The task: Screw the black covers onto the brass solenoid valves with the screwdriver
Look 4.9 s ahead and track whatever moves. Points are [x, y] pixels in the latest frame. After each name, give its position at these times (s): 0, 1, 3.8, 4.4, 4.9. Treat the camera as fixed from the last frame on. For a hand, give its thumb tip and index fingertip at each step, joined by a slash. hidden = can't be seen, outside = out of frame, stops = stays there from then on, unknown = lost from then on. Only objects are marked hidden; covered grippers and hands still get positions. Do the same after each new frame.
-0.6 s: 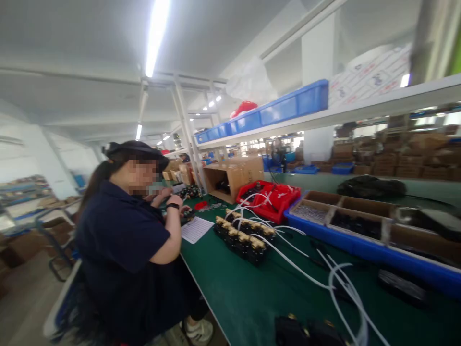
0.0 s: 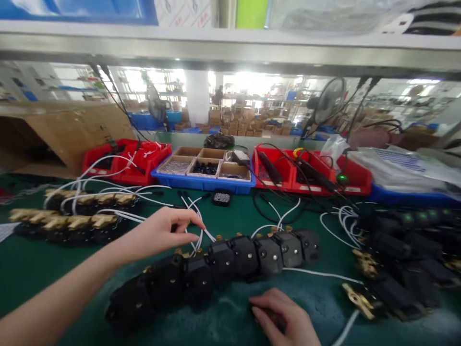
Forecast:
small black plastic cap: hidden hidden hidden [274, 298] [251, 271]
left hand: [205, 244]/[202, 238] [212, 264]/[228, 246] [256, 272]/[264, 329] [235, 220]/[229, 219] [243, 244]/[242, 240]
right hand: [253, 302]/[248, 307] [231, 275]/[220, 270] unknown

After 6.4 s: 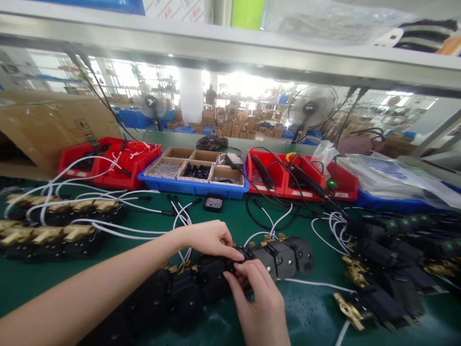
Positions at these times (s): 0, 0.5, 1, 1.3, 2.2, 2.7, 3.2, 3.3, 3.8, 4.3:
small black plastic cap: hidden [246, 268] [284, 299] [278, 320] [260, 264] [261, 264] hidden hidden hidden hidden
left hand: [247, 258]/[220, 256] [275, 225]/[257, 265] [264, 242]/[247, 241] [271, 260]/[257, 250] [271, 260]/[246, 257] stops
right hand: [231, 273]/[232, 276] [256, 276]/[246, 266] [289, 301]/[282, 300] [288, 324]/[271, 314] [263, 266]/[261, 271] [262, 266]/[264, 276] [269, 269]/[260, 269] [270, 271]/[260, 268] [264, 268]/[263, 275] [265, 268]/[264, 281]

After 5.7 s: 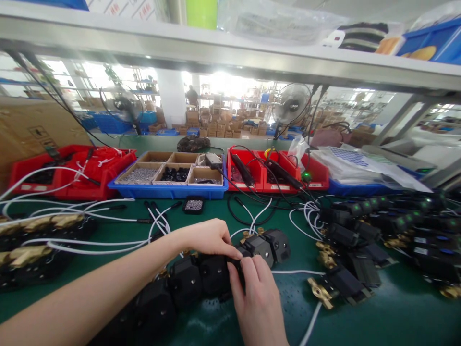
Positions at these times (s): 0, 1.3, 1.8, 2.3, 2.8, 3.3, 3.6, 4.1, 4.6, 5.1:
small black plastic cap: hidden hidden hidden [285, 302] [277, 311] [262, 258] [259, 255] hidden hidden hidden

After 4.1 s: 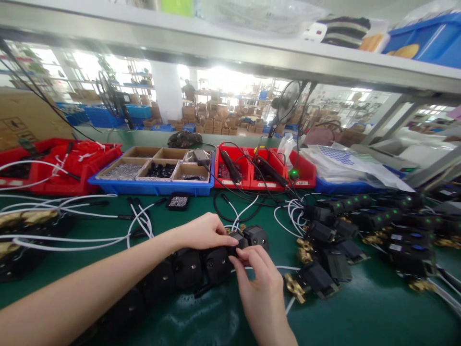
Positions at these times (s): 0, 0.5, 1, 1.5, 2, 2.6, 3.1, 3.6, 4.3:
small black plastic cap: hidden hidden hidden hidden [194, 295] [262, 299] [257, 297] [254, 291] [256, 245]
left hand: [241, 243]/[219, 251] [239, 242]/[218, 250] [240, 243]/[218, 250] [240, 238]/[216, 247] [208, 230]/[225, 266] [227, 236]/[220, 240] [244, 232]/[245, 225] [260, 234]/[250, 233] [260, 235]/[249, 238]
right hand: [238, 253]/[234, 260] [236, 254]/[234, 259] [239, 255]/[231, 256] [237, 256]/[235, 254] [197, 302]/[185, 294] [264, 300]/[256, 295] [266, 298]/[252, 286] [263, 296]/[254, 298] [264, 248]/[258, 245]

